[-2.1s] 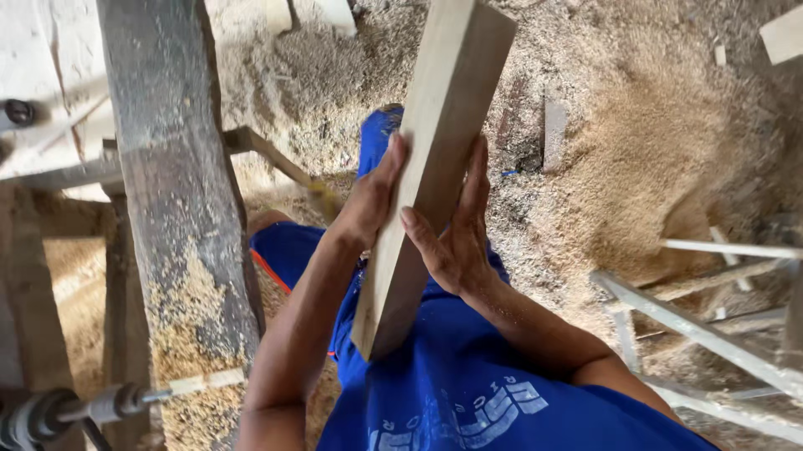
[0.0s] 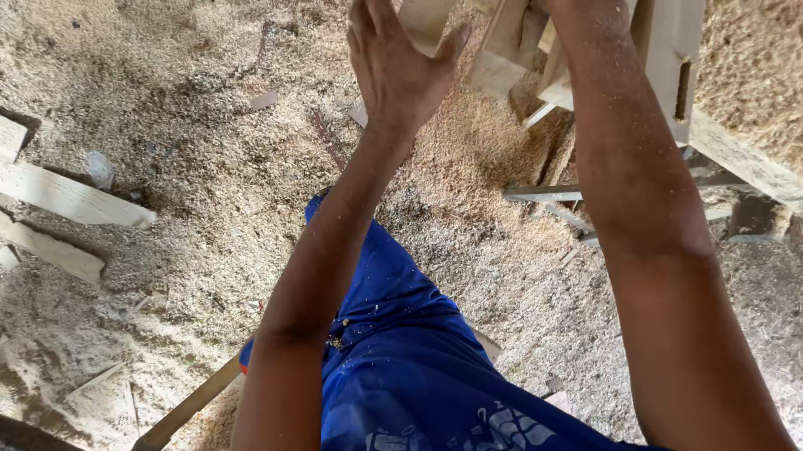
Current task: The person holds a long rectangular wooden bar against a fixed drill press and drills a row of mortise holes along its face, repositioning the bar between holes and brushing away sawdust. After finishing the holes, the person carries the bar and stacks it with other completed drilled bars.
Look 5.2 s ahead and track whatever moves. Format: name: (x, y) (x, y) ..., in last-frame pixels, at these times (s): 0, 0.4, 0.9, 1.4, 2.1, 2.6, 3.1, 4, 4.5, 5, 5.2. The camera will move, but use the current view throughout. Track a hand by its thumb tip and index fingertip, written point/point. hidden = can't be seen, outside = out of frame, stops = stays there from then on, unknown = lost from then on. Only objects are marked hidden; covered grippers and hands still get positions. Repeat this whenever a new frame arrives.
long rectangular wooden bar: (429, 18) (392, 52) (273, 334) outside outside outside outside outside outside outside outside
left hand: (481, 1)/outside (416, 86)/(353, 60) (273, 442)/(239, 449) outside outside outside outside outside outside outside outside
right hand: (537, 40)/outside (430, 83)/outside (287, 301)/(262, 296) outside outside outside outside outside outside outside outside

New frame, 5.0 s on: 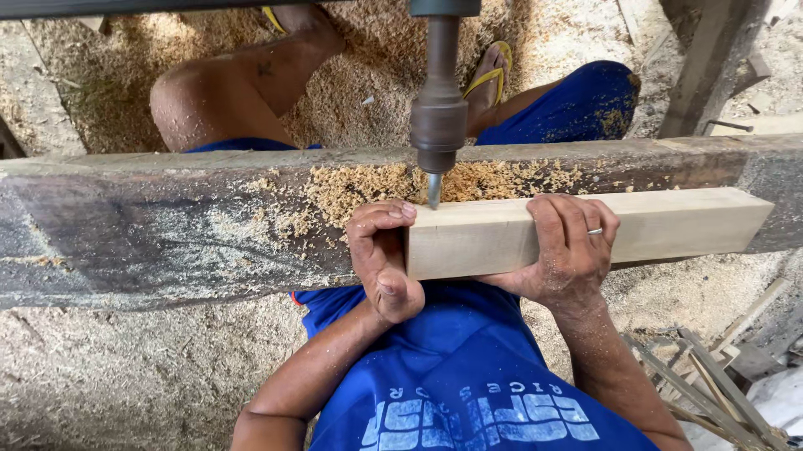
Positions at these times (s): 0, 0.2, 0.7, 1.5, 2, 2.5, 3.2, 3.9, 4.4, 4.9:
long rectangular wooden bar: (583, 232) (583, 225) (584, 226) (589, 219) (594, 217) (589, 223) (594, 249) (607, 259) (609, 281) (623, 265)
left hand: (387, 283)/(393, 219) (388, 281)/(390, 215) (383, 270)/(402, 220) (399, 267)/(404, 210) (401, 258)/(400, 201) (405, 267)/(403, 207) (418, 283)/(414, 227) (430, 284)/(423, 229) (436, 305)/(424, 248) (446, 286)/(428, 234)
right hand: (462, 268)/(533, 206) (462, 265)/(535, 202) (460, 267)/(532, 201) (460, 264)/(536, 196) (463, 253)/(537, 189) (461, 255)/(536, 193) (468, 271)/(540, 215) (468, 278)/(547, 217) (468, 287)/(545, 234) (476, 272)/(554, 218)

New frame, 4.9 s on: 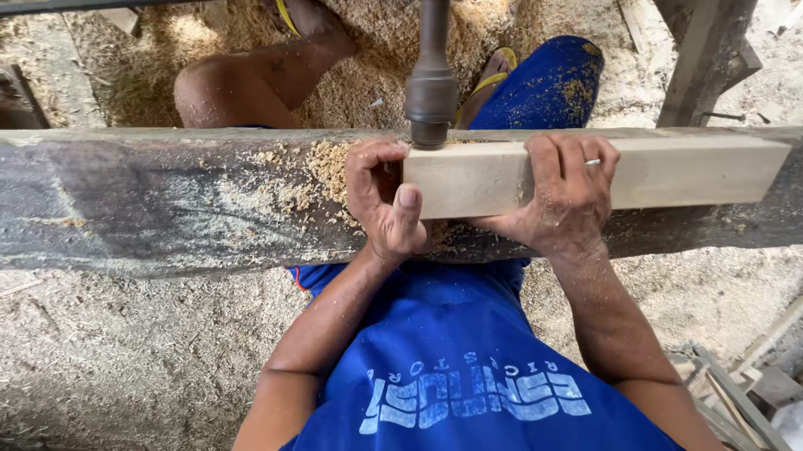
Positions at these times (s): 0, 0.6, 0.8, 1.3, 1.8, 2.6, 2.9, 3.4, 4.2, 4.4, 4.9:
long rectangular wooden bar: (592, 177) (566, 200) (565, 192) (570, 192) (567, 193) (568, 169) (573, 157) (564, 180) (556, 215) (554, 215) (555, 198)
left hand: (410, 193)/(399, 152) (390, 234)/(383, 186) (388, 230)/(384, 185) (394, 194)/(392, 186) (394, 189)/(387, 180) (397, 174)/(389, 156) (396, 165)/(388, 145) (404, 181)/(389, 160) (382, 260)/(375, 200) (368, 259)/(370, 198) (367, 227)/(375, 190)
right hand: (452, 205)/(526, 140) (447, 245)/(516, 182) (446, 242)/(515, 179) (448, 239)/(516, 176) (445, 237)/(514, 177) (447, 225)/(521, 160) (450, 215)/(523, 150) (455, 220)/(520, 159) (444, 250)/(501, 186) (464, 254)/(527, 186) (464, 247)/(530, 182)

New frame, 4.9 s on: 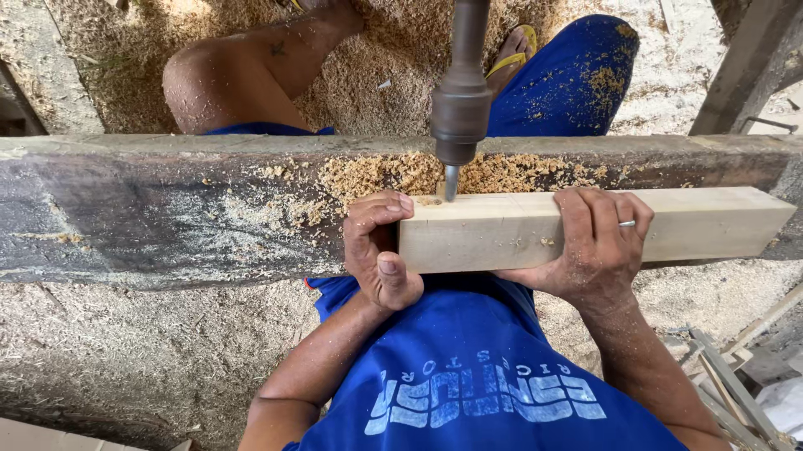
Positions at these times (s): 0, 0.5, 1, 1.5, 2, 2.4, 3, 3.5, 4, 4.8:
long rectangular wooden bar: (592, 228) (591, 227) (598, 227) (597, 224) (603, 218) (608, 209) (616, 197) (603, 233) (614, 198) (585, 237)
left hand: (389, 261)/(395, 213) (394, 253)/(399, 212) (396, 247)/(400, 210) (397, 245)/(399, 208) (401, 241)/(400, 201) (406, 233)/(400, 192) (411, 195)/(400, 169) (407, 238)/(398, 202) (418, 201)/(409, 172) (408, 257)/(393, 224)
right hand: (484, 264)/(560, 200) (491, 260)/(563, 200) (483, 265)/(560, 201) (481, 265)/(563, 197) (489, 262)/(566, 194) (487, 251)/(567, 182) (489, 229)/(572, 166) (485, 256)/(563, 199) (494, 232)/(573, 172) (476, 272)/(553, 208)

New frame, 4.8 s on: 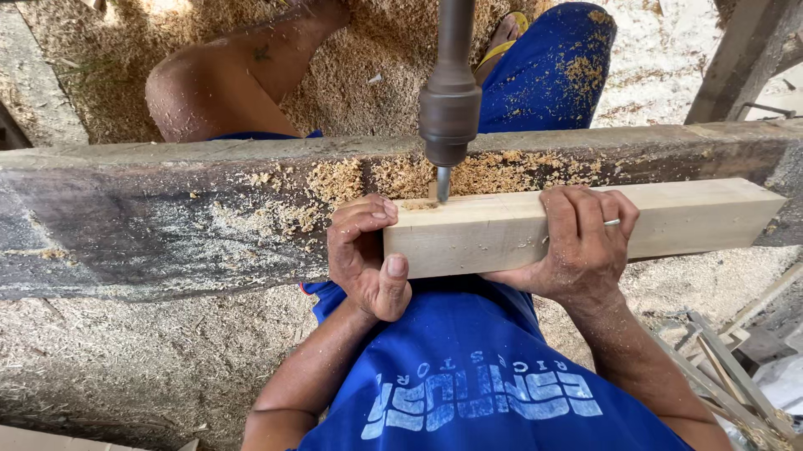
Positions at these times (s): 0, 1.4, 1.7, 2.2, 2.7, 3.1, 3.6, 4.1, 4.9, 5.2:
long rectangular wooden bar: (580, 227) (581, 219) (590, 203) (589, 191) (579, 235) (577, 231) (572, 229) (570, 228) (573, 219) (579, 203)
left hand: (398, 254)/(381, 221) (394, 239)/(378, 203) (397, 232)/(381, 195) (390, 207)/(373, 173) (397, 245)/(373, 216) (392, 254)/(369, 220) (386, 247)/(369, 219) (387, 243)/(369, 214) (387, 228)/(370, 197) (388, 219)/(369, 187)
right hand: (470, 265)/(546, 198) (468, 258)/(547, 190) (474, 249)/(553, 177) (474, 229)/(557, 160) (462, 270)/(544, 202) (464, 272)/(540, 202) (463, 267)/(539, 200) (460, 265)/(538, 200) (461, 257)/(546, 190) (469, 244)/(549, 175)

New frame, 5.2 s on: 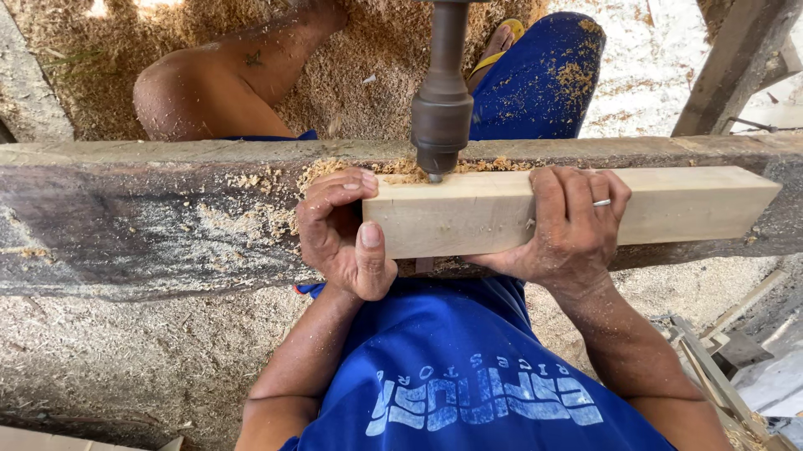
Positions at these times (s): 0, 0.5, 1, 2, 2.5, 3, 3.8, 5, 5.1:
long rectangular wooden bar: (565, 210) (572, 207) (557, 272) (535, 396) outside outside (535, 307) (545, 245) (546, 246)
left hand: (374, 223)/(355, 191) (371, 206)/(351, 175) (377, 240)/(362, 221) unknown
right hand: (456, 248)/(536, 181) (460, 237)/(539, 172) (442, 267)/(517, 220) unknown

